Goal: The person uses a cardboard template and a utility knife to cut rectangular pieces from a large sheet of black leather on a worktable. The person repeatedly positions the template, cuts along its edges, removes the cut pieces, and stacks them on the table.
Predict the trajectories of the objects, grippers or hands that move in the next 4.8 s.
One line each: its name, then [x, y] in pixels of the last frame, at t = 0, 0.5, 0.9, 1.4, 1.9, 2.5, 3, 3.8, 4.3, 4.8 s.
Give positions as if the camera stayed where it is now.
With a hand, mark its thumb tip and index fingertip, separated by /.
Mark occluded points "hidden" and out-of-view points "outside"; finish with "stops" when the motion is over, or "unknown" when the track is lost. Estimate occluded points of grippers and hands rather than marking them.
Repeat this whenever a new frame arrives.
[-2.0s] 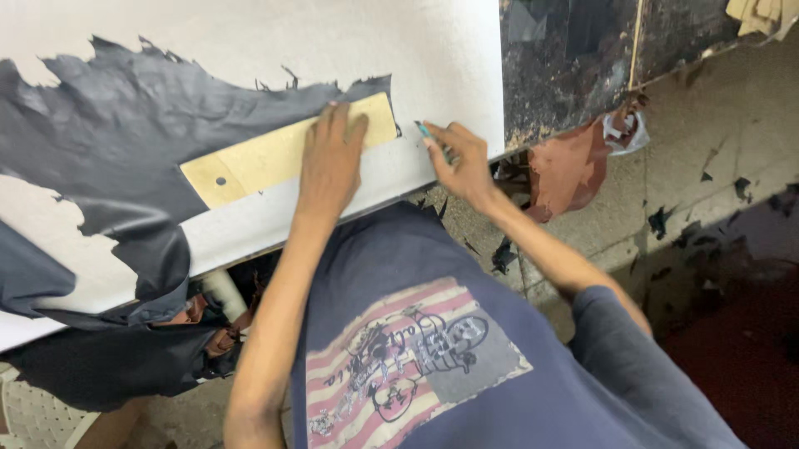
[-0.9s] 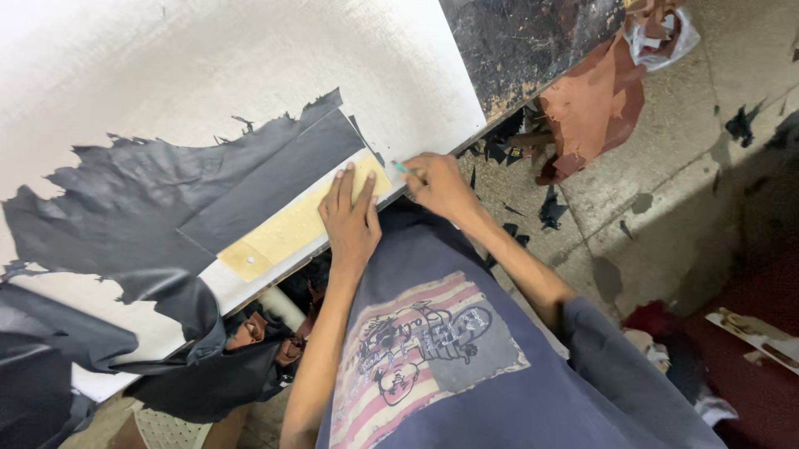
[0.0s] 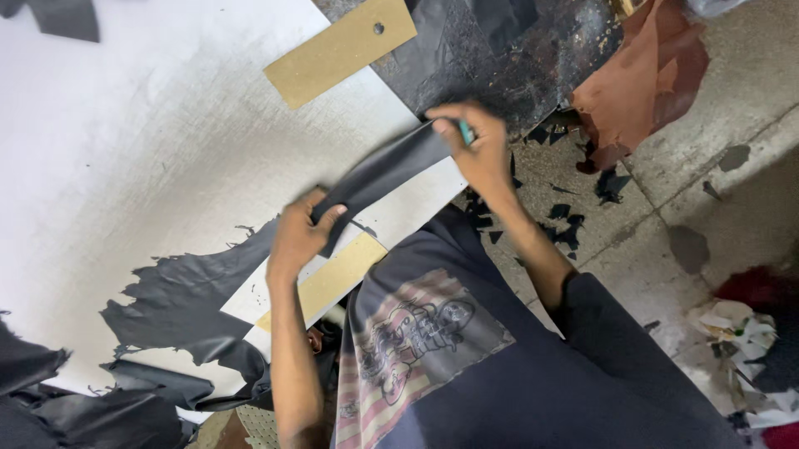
long cardboard template: [325, 284] [325, 284] [283, 277] [266, 288] [177, 156] [121, 195] stops
teal utility knife: [464, 130] [481, 167] [349, 222] [342, 238] [310, 171] [172, 241] [314, 235] [313, 173] [310, 173] [232, 234]
ragged black leather piece: [181, 306] [181, 306] [181, 306] [181, 306] [144, 304] [153, 285] [180, 222] [265, 227] [258, 218] [252, 239]
rectangular black leather strip: [387, 168] [218, 269] stops
large gray-backed black leather sheet: [69, 412] [69, 412] [69, 412] [69, 412] outside outside outside outside [35, 448] outside
left hand: [344, 205]/[336, 199] [221, 162]/[214, 146] [252, 317]/[228, 306] [240, 336]/[215, 322] [170, 419]/[156, 419] [189, 415]/[184, 416] [124, 371]/[127, 373] [95, 370]/[64, 382] [105, 405]/[89, 417] [130, 368]/[111, 374]
right hand: [439, 128]/[435, 119] [482, 129]/[476, 110] [340, 229]/[343, 216] [321, 238]/[326, 234] [287, 149]/[285, 159] [168, 248]/[177, 237] [289, 228]/[312, 238] [296, 193]/[314, 183] [304, 182]/[317, 185] [252, 247]/[239, 232]

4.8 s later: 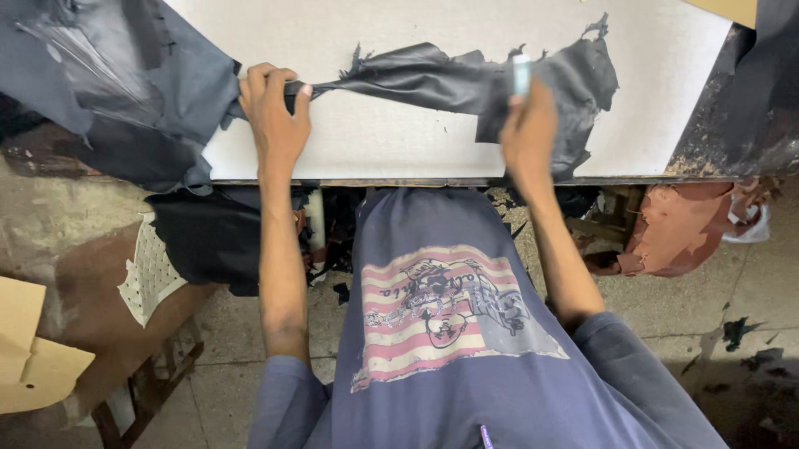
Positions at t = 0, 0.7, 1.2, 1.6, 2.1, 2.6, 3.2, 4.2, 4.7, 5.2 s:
teal utility knife: [519, 75] [340, 118] [451, 125] [482, 124] [493, 112] [538, 125] [520, 158] [510, 171] [574, 240] [594, 187]
ragged black leather piece: [499, 97] [484, 99] [400, 102] [412, 107] [457, 110] [450, 110] [426, 159] [426, 184] [502, 255] [487, 192]
large gray-backed black leather sheet: [125, 87] [148, 94] [75, 55] outside outside outside hidden hidden hidden hidden
left hand: [302, 89]/[290, 76] [238, 65]/[233, 77] [185, 110]/[166, 114] [104, 56]/[94, 71] outside outside [296, 18]/outside [378, 202]/[358, 193] [453, 265]/[446, 261] [350, 214]/[342, 208]
right hand: [519, 101]/[524, 79] [361, 148]/[342, 103] [435, 134]/[447, 130] [452, 130]/[484, 126] [457, 116]/[492, 114] [502, 133]/[537, 124] [494, 162]/[517, 163] [499, 185]/[514, 176] [567, 250]/[571, 254] [572, 186]/[580, 192]

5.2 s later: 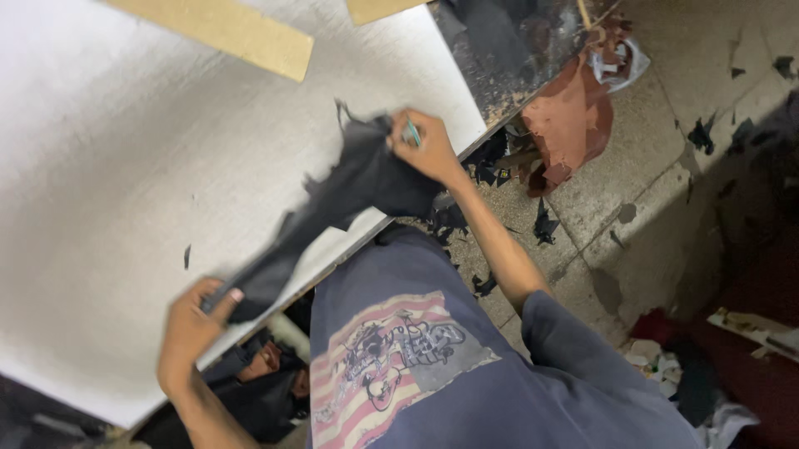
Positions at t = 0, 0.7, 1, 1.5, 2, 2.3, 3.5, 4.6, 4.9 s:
long cardboard template: [212, 25] hidden hidden hidden hidden hidden hidden [230, 209] [235, 203]
teal utility knife: [412, 132] [358, 124] [353, 126] [338, 89] [333, 87] [335, 81] hidden [350, 139] [351, 136]
ragged black leather piece: [350, 193] [289, 171] [283, 174] [301, 178] [276, 179] [280, 179] [273, 199] [305, 192] [305, 192]
left hand: [241, 295]/[235, 294] [176, 250]/[133, 236] [258, 234]/[224, 219] [163, 233]/[167, 250] [142, 264]/[125, 268] [278, 214]/[224, 195] [180, 299]/[144, 298] [214, 261]/[191, 252] [217, 257]/[200, 250]
right hand: [397, 145]/[405, 144] [353, 129]/[364, 133] [364, 133]/[358, 128] [327, 114]/[341, 92] [324, 108]/[331, 88] [320, 95]/[331, 82] unknown

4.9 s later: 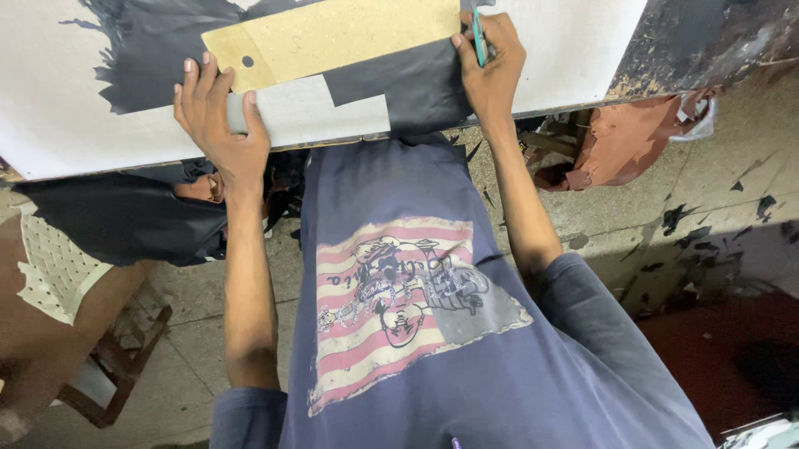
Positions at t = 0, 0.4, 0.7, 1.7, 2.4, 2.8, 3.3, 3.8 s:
long cardboard template: [332, 37] [320, 33] [316, 38] [333, 33] [341, 28] [385, 19] [373, 32] [385, 16]
teal utility knife: [479, 39] [466, 14] [456, 12] [457, 21] [487, 25] [317, 32] [411, 4] [530, 10]
left hand: [249, 92]/[230, 71] [240, 103]/[223, 86] [244, 104]/[226, 87] [245, 93]/[228, 72] [252, 90]/[240, 71] [389, 106]/[346, 52] [389, 107]/[356, 48] [447, 59]/[437, 19]
right hand: [457, 37]/[463, 17] [438, 21]/[447, 6] [431, 23]/outside [430, 36]/outside [454, 31]/[466, 4] [346, 42]/[318, 9] [372, 40]/[337, 0] [527, 6]/outside

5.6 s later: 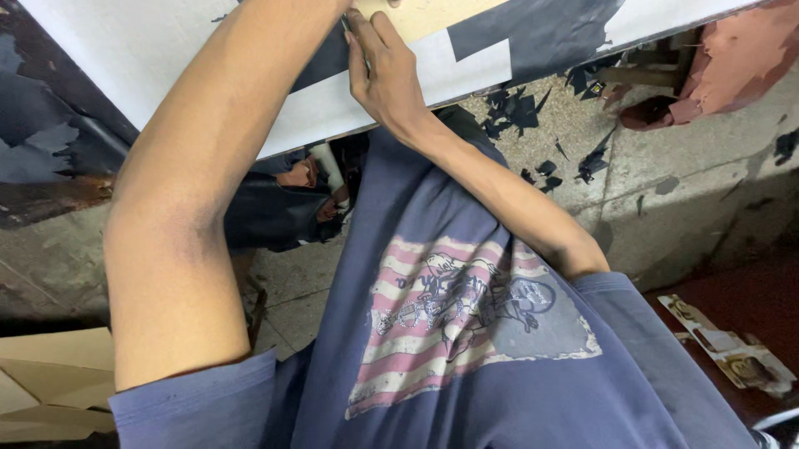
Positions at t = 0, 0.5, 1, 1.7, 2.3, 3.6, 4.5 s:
long cardboard template: hidden hidden outside [424, 96] [491, 154] [502, 142] hidden
teal utility knife: hidden hidden [477, 14] [600, 22] [542, 34] [593, 96] [559, 101]
ragged black leather piece: [524, 31] [524, 31] [524, 31] [524, 31] [524, 31] [524, 31] [384, 49]
rectangular black leather strip: hidden hidden hidden [382, 52] [457, 81] outside outside
right hand: [353, 39]/[349, 9] [399, 102]/[385, 68] [424, 61]/[388, 34] [587, 27]/[585, 7] [535, 56]/[558, 32] [593, 117]/[597, 85] [525, 122]/[564, 101]

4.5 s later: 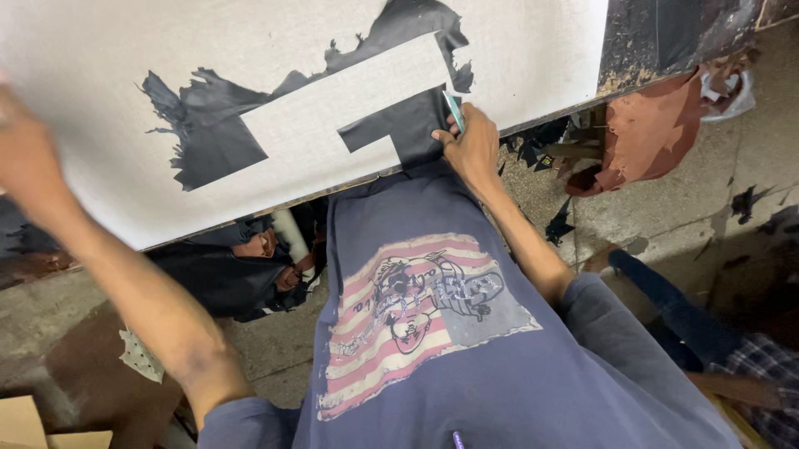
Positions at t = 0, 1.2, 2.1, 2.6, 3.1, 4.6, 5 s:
teal utility knife: [454, 112] [355, 27] [500, 104] [461, 8] [452, 35] [492, 35] [430, 69]
ragged black leather piece: [312, 81] [297, 113] [413, 104] [353, 61] [296, 50] [340, 56] [329, 54]
left hand: [69, 111]/[49, 80] [260, 332]/[252, 341] [334, 127]/[327, 120] [263, 82]/[250, 85] [416, 110]/[379, 47] [294, 89]/[278, 55] [303, 119]/[266, 82]
right hand: [432, 131]/[457, 111] [345, 43]/[329, 26] [478, 121]/[483, 107] [447, 36]/[456, 17] [438, 46]/[443, 32] [442, 55]/[416, 40] [442, 75]/[426, 62]

